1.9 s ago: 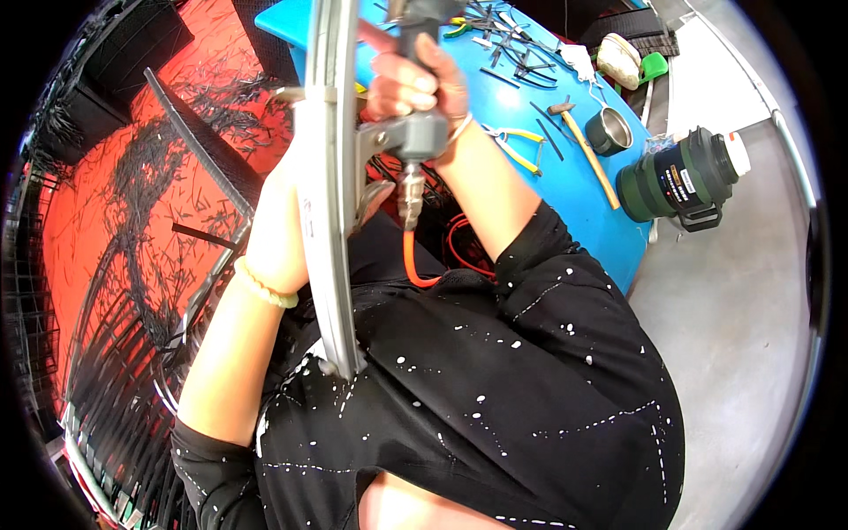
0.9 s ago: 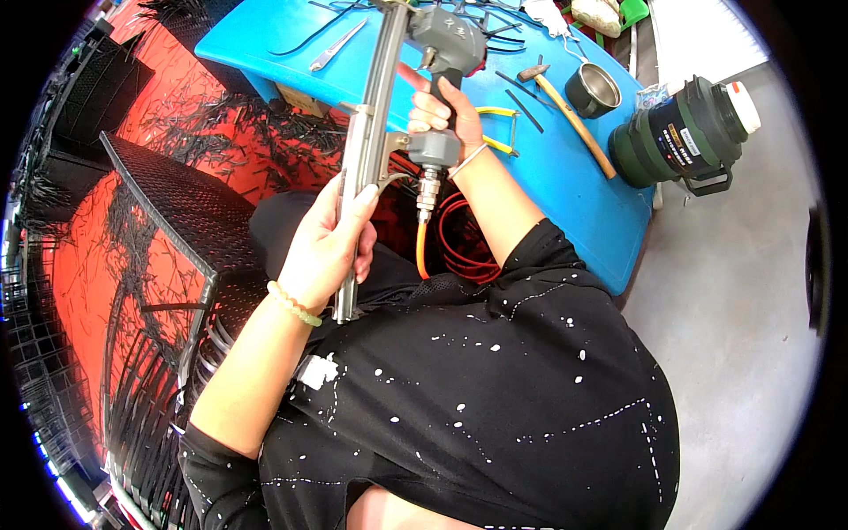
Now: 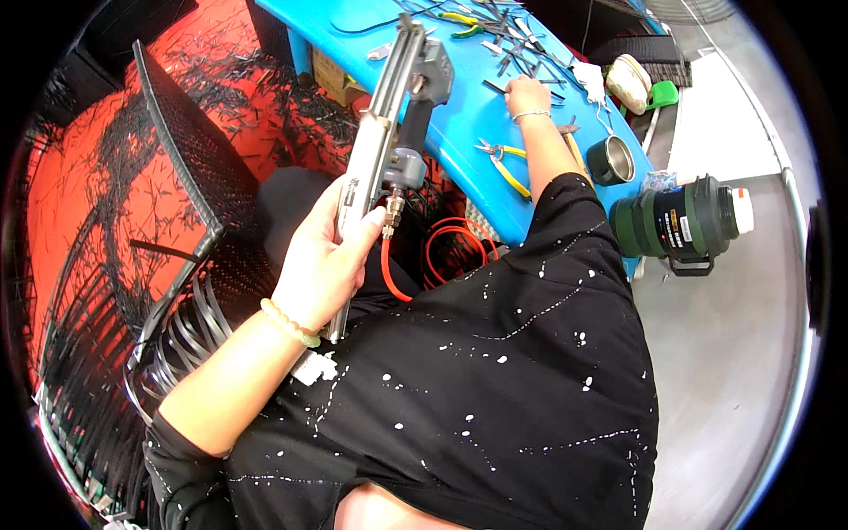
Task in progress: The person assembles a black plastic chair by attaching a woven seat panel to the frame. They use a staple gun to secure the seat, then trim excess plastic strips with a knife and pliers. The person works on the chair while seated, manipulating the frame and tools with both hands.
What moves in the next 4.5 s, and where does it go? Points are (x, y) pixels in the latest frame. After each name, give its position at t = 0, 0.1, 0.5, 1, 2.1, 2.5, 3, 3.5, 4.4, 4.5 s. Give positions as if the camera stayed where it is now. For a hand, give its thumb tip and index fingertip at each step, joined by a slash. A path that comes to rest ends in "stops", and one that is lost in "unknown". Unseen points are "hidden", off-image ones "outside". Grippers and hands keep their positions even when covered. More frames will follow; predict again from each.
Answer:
grey pneumatic staple gun: (391, 132) (391, 132) (403, 118) (395, 108) (374, 112) (365, 120) (342, 109) (369, 73) (410, 100) (428, 111)
dark strip of staples: (497, 89) (495, 90) (528, 10) outside hidden hidden hidden hidden hidden hidden
left hand: (382, 213)/(373, 183) (383, 219)/(374, 186) (390, 237)/(369, 184) (371, 267)/(329, 188) (348, 263)/(314, 196) (348, 263)/(313, 194) (336, 257)/(305, 195) (326, 274)/(276, 201) (305, 359)/(258, 252) (279, 371)/(210, 259)
right hand: (508, 94)/(510, 88) (510, 95)/(510, 93) (548, 24)/(552, 7) unknown

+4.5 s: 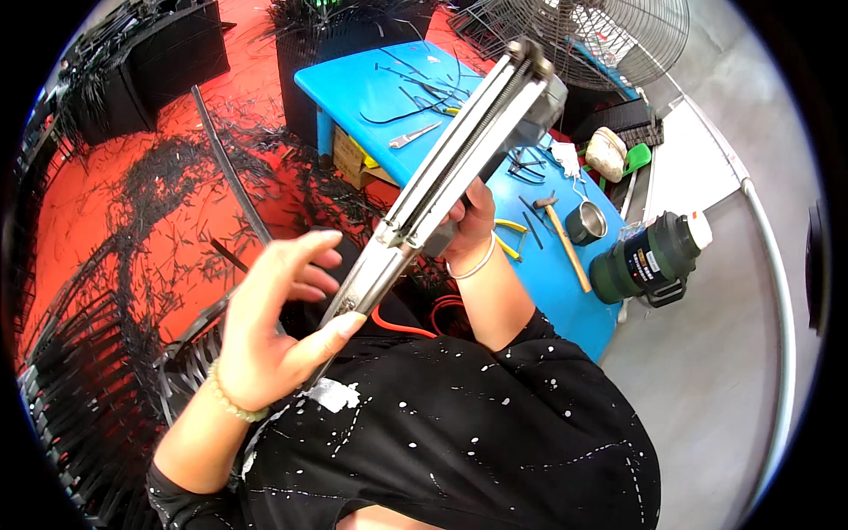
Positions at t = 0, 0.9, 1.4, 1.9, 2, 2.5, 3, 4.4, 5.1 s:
grey pneumatic staple gun: (450, 179) (513, 178) (491, 136) (500, 98) (503, 96) (521, 92) (504, 105) (487, 137) (495, 135)
dark strip of staples: hidden (406, 254) (419, 180) (474, 106) (474, 95) (472, 88) (438, 100) (423, 89) (444, 93)
left hand: (355, 322)/(330, 236) (418, 251)/(413, 209) (401, 188)/(392, 181) (418, 149)/(411, 104) (418, 140)/(414, 96) (384, 158)/(377, 145) (388, 143)/(376, 130) (361, 187)/(351, 175) (356, 191)/(346, 163)
right hand: (475, 170)/(454, 200) (464, 214)/(427, 196) (439, 211)/(403, 197) (439, 216)/(402, 198) (437, 218)/(400, 200) (435, 218)/(398, 196) (430, 206)/(395, 183) (438, 215)/(410, 193) (446, 214)/(413, 182)

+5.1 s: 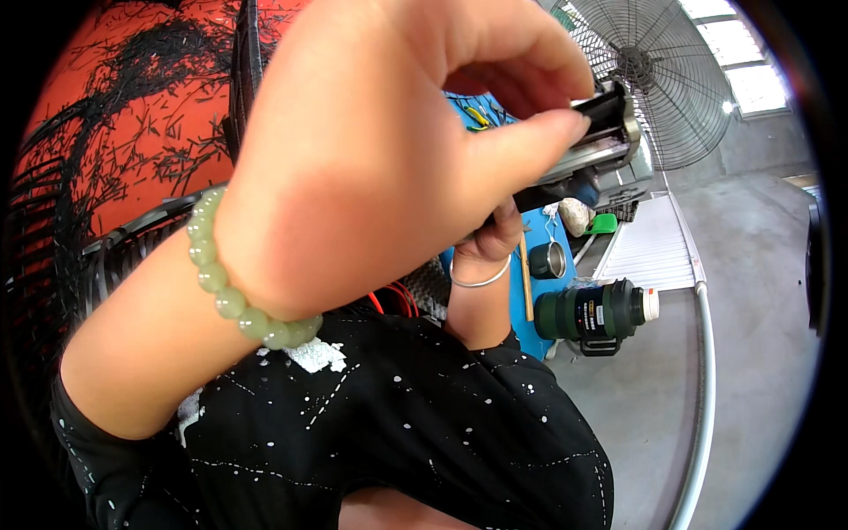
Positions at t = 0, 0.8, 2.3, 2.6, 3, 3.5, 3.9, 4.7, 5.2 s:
grey pneumatic staple gun: (576, 156) (606, 145) (480, 213) (487, 187) (461, 169) (470, 191) (472, 198) (485, 197) (485, 197)
dark strip of staples: (596, 109) (598, 121) (458, 163) stops
black woven chair panel: (245, 86) (245, 86) (245, 86) (245, 86) (245, 86) (281, 137) (262, 161) (155, 191) (162, 165)
left hand: (551, 143)/(555, 114) (569, 137)/(577, 91) (422, 158)/(422, 175) (363, 100)/(392, 136) (351, 76)/(387, 110) (251, 206)/(239, 161) (237, 190)/(225, 174) unknown
right hand: (502, 200)/(475, 156) (507, 196)/(471, 165) (511, 217)/(502, 200) (534, 202)/(529, 190) (476, 181)/(465, 184) (472, 191)/(471, 200) (489, 198)/(483, 201) (339, 121)/(338, 123) (285, 98)/(286, 112)

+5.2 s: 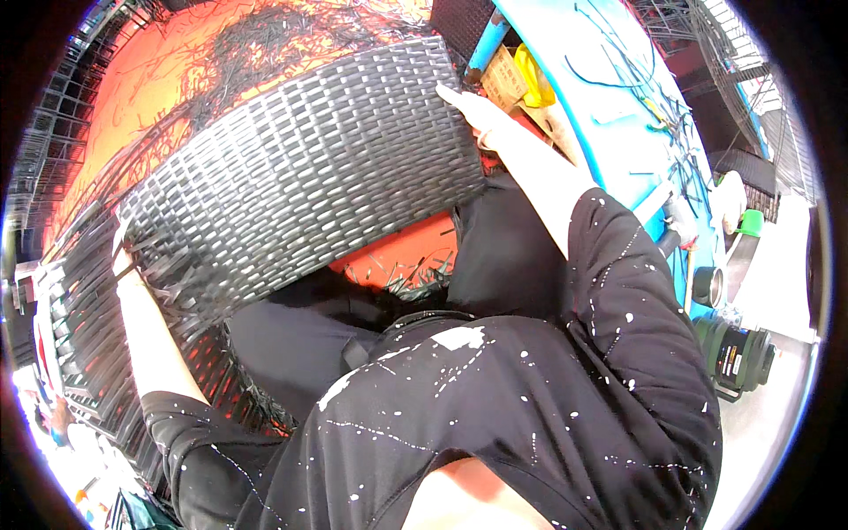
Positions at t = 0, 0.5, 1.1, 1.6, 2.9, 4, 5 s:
black woven chair panel: (305, 179) (347, 101) (328, 201) (319, 311) (327, 312) (332, 311) (351, 264)
left hand: (116, 214)/(126, 210) (164, 214)/(181, 213) (232, 231)/(240, 194) (265, 306)/(264, 288) (281, 324)/(299, 315) (288, 315)/(301, 311) (313, 257)/(330, 250)
right hand: (438, 88)/(440, 99) outside (339, 189)/(348, 157) (365, 292)/(343, 258) (348, 313)/(331, 289) (345, 315)/(328, 292) (339, 240)/(369, 220)

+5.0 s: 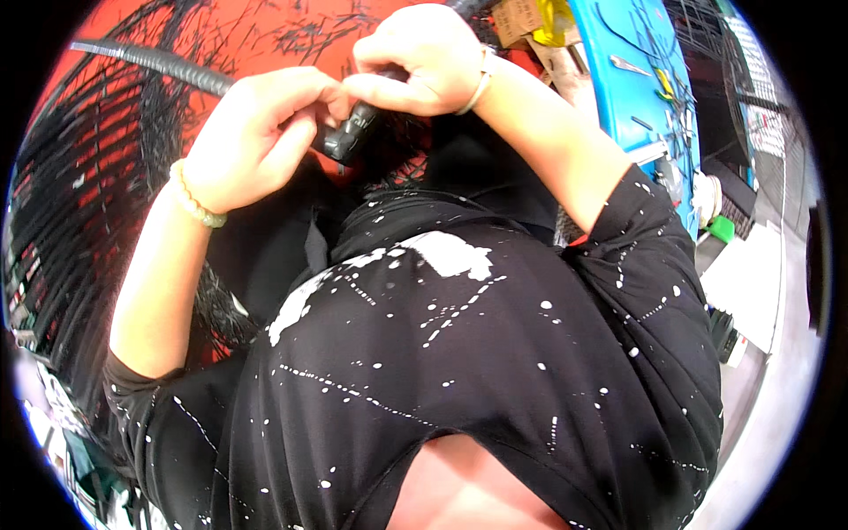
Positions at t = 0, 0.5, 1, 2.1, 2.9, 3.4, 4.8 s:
black woven chair panel: (347, 132) (338, 121) (390, 130) (430, 99) (429, 126) (425, 137) (419, 137)
left hand: (305, 111)/(332, 103) (253, 122)/(237, 77) (306, 140)/(279, 117) (379, 162)/(404, 122) (379, 169)/(414, 125) (378, 182)/(409, 139) (379, 172)/(409, 118)
right hand: (347, 92)/(391, 76) (363, 22)/(391, 43) (396, 75)/(426, 40) (433, 174)/(455, 129) (429, 172)/(451, 134) (427, 181)/(449, 150) (416, 190)/(439, 133)

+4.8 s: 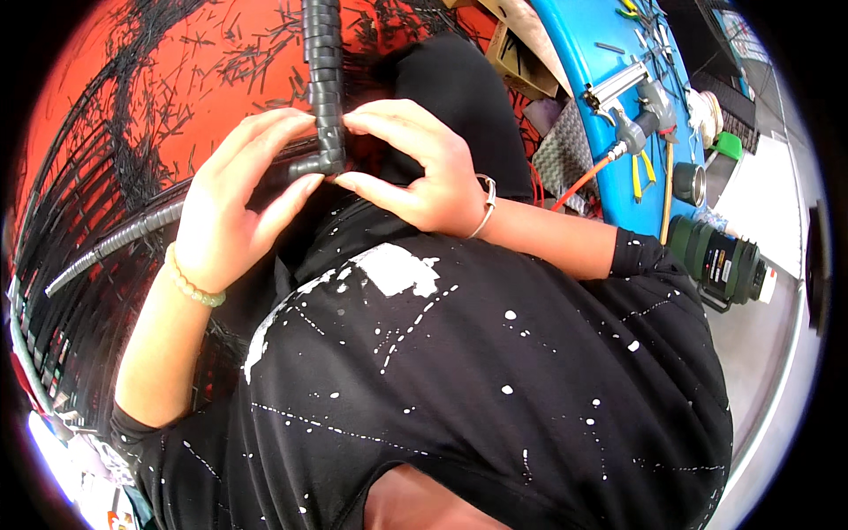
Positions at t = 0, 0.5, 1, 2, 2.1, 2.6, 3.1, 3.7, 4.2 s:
black woven chair panel: (329, 132) (325, 88) (322, 110) (334, 70) (337, 71) (323, 136) (328, 136) (325, 115) (323, 120)
steel knife: outside outside outside outside outside outside outside (444, 87) (442, 93)
left hand: (302, 180)/(307, 119) (294, 156)/(296, 98) (299, 187)/(298, 132) (305, 180)/(281, 162) (311, 178)/(282, 160) (337, 192)/(297, 167) (333, 186)/(295, 156) (333, 175)/(294, 154) (333, 183)/(296, 161)
right hand: (347, 184)/(348, 122) (331, 168)/(340, 102) (325, 186)/(345, 126) (628, 67)/(627, 66) (610, 50)/(611, 52) outside outside (453, 106)/(463, 88) (452, 106)/(457, 86)

